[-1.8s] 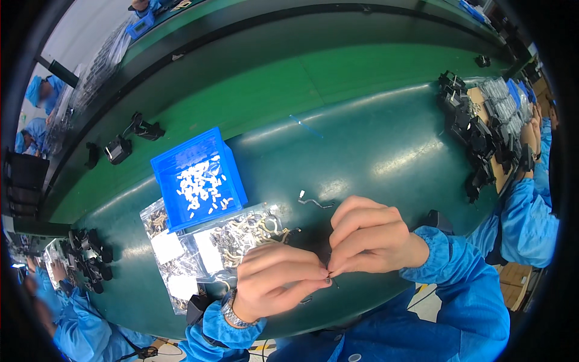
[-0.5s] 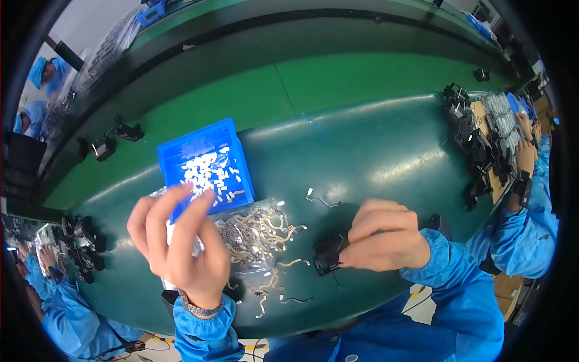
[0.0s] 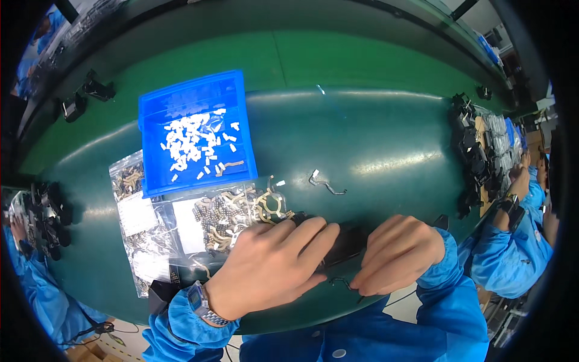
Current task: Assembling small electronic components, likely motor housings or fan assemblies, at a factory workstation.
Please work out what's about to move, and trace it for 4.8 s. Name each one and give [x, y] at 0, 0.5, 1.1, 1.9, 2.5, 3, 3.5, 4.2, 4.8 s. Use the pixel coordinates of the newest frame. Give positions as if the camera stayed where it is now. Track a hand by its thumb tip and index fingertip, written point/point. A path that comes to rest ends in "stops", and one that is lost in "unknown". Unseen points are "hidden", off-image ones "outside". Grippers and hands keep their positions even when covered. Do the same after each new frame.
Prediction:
thin flex cable: [342, 281] [346, 273] [370, 239] [356, 257] [360, 269] [346, 274] [350, 277] [344, 279] [345, 277]
left hand: [315, 279]/[331, 229] [312, 275]/[330, 227] [321, 270]/[324, 224] [317, 269]/[326, 223] [319, 270]/[329, 223] [316, 271]/[329, 223] [330, 277]/[344, 260] [318, 269]/[334, 258] [321, 281]/[338, 224]
right hand: [369, 292]/[368, 290] [372, 286]/[371, 285] [378, 243]/[393, 237] [367, 280]/[373, 260] [371, 293]/[374, 288] [364, 301]/[376, 296] [362, 297]/[376, 288] [355, 283]/[350, 267] [367, 290]/[364, 277]

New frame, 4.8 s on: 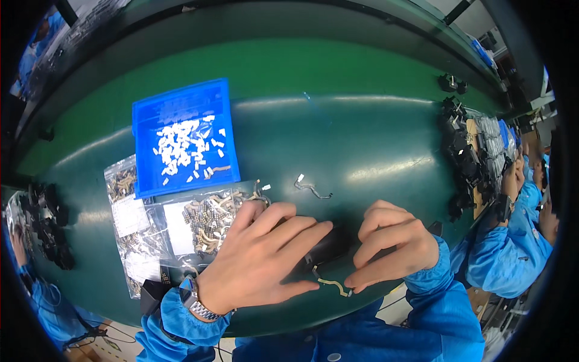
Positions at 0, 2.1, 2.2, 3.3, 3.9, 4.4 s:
black plastic housing: [327, 248] [324, 251] [324, 253] [332, 246] [312, 222] [313, 222]
thin flex cable: [332, 282] [314, 263] [312, 264] [303, 257] hidden hidden
left hand: [309, 287]/[324, 229] [290, 270]/[294, 263] [289, 271]/[294, 265] [286, 255]/[288, 246] [308, 275]/[307, 256] [310, 276]/[309, 256]
right hand: [356, 295]/[351, 281] [330, 280]/[327, 261] [330, 283]/[322, 257] [333, 274]/[308, 236] [331, 268]/[328, 256] [328, 263]/[330, 250]

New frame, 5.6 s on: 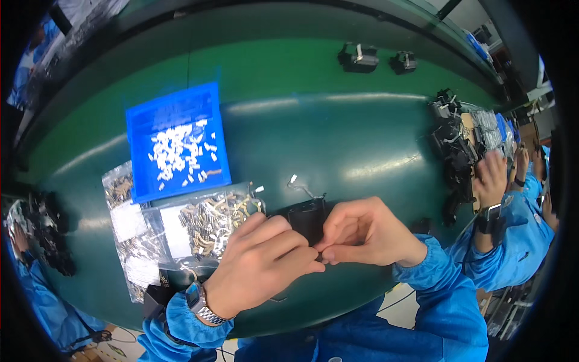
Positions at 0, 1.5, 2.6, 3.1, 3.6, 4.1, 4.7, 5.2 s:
black plastic housing: [304, 220] [164, 48] stops
black plastic housing: hidden hidden [322, 232] [341, 231] [327, 243] [334, 244] [332, 248] [349, 260]
thin flex cable: [278, 300] [278, 300] [278, 300] [278, 300] [278, 300] [272, 298] [266, 296] [301, 270]
left hand: [312, 273]/[307, 258] [285, 241]/[283, 234] [277, 238]/[282, 235] [287, 247]/[299, 237] [253, 246]/[273, 235] [253, 304]/[261, 292] [245, 297]/[246, 294] [288, 242]/[292, 241]
right hand: [325, 257]/[324, 243] [252, 98]/[277, 32] [326, 258]/[338, 245] [328, 214]/[316, 206] [324, 226]/[312, 212] [312, 249]/[335, 221] [299, 246]/[307, 211] [313, 250]/[315, 226]

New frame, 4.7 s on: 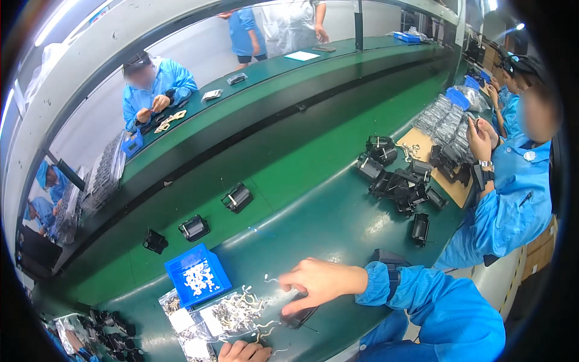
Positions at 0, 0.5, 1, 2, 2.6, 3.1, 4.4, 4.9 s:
black plastic housing: [300, 309] [288, 312] [275, 311] [275, 311] [275, 311] [275, 311] [308, 310] [308, 308]
thin flex cable: [277, 350] [269, 323] [282, 286] [276, 302] [286, 297] [278, 313] [316, 329] [313, 327]
left hand: [268, 356]/[268, 354] [267, 312]/[266, 310] [273, 305]/[266, 300] [271, 308]/[265, 304] [197, 294]/[194, 286] [278, 317]/[272, 311] [306, 335]/[302, 305] [306, 333]/[300, 301]
right hand: [285, 314]/[290, 291] [283, 313]/[279, 299] [284, 297]/[286, 293] [286, 305]/[282, 301] [292, 299]/[292, 295] [290, 315]/[288, 310] [337, 324]/[323, 327] [331, 323]/[321, 321]

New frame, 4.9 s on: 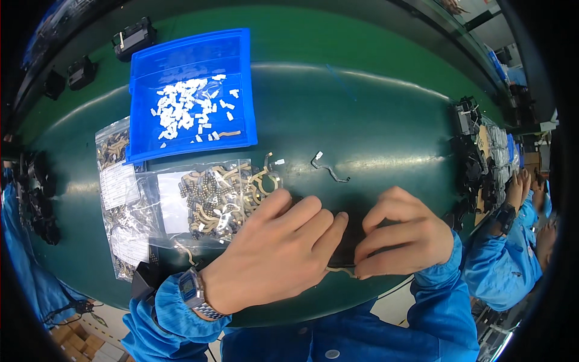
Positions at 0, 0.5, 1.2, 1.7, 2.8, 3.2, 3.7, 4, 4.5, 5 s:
black plastic housing: [349, 237] [350, 238] [349, 238] [335, 238] [348, 244] [349, 248] [349, 248] [349, 247] [344, 243] [343, 228]
thin flex cable: [341, 270] [343, 268] [342, 266] [336, 248] [333, 257] [330, 254] [328, 248] [328, 244] [325, 236] [318, 229]
left hand: [314, 267]/[338, 220] [317, 272]/[337, 222] [319, 270]/[339, 220] [295, 264]/[318, 225] [311, 250]/[317, 244] [303, 245]/[311, 241] [300, 242]/[311, 241] [300, 238]/[313, 236] [298, 236]/[310, 229] [299, 231]/[306, 225]
right hand: [366, 273]/[361, 268] [363, 276]/[360, 269] [353, 280]/[352, 274] [346, 268]/[345, 260] [347, 280]/[348, 260] [341, 271]/[332, 238] [342, 269]/[330, 235] [345, 263]/[327, 228] [347, 260]/[325, 223] [346, 254]/[333, 247]

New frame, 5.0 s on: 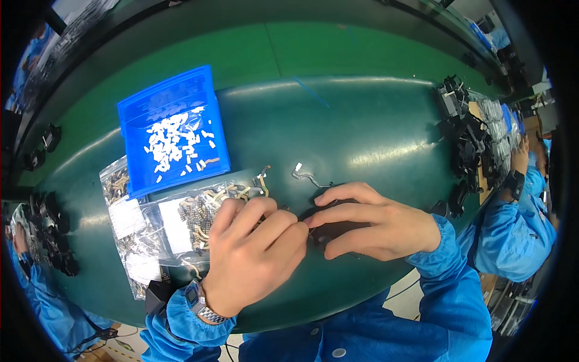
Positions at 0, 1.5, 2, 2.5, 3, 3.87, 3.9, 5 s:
black plastic housing: [337, 230] [335, 227] [331, 228] [329, 224] [324, 219] [341, 34] [332, 20] [257, 6]
left hand: [294, 238]/[298, 231] [313, 262]/[316, 251] [314, 264]/[319, 253] [320, 264]/[320, 254] [324, 266]/[326, 253] [283, 242]/[279, 234] [278, 239]/[274, 231] [280, 235]/[280, 231]
right hand: [343, 254]/[327, 249] [339, 263]/[333, 252] [341, 261]/[344, 255] [346, 260]/[347, 254] [344, 259]/[349, 255] [327, 94]/[343, 46] [317, 55]/[337, 14] [435, 105]/[444, 84]

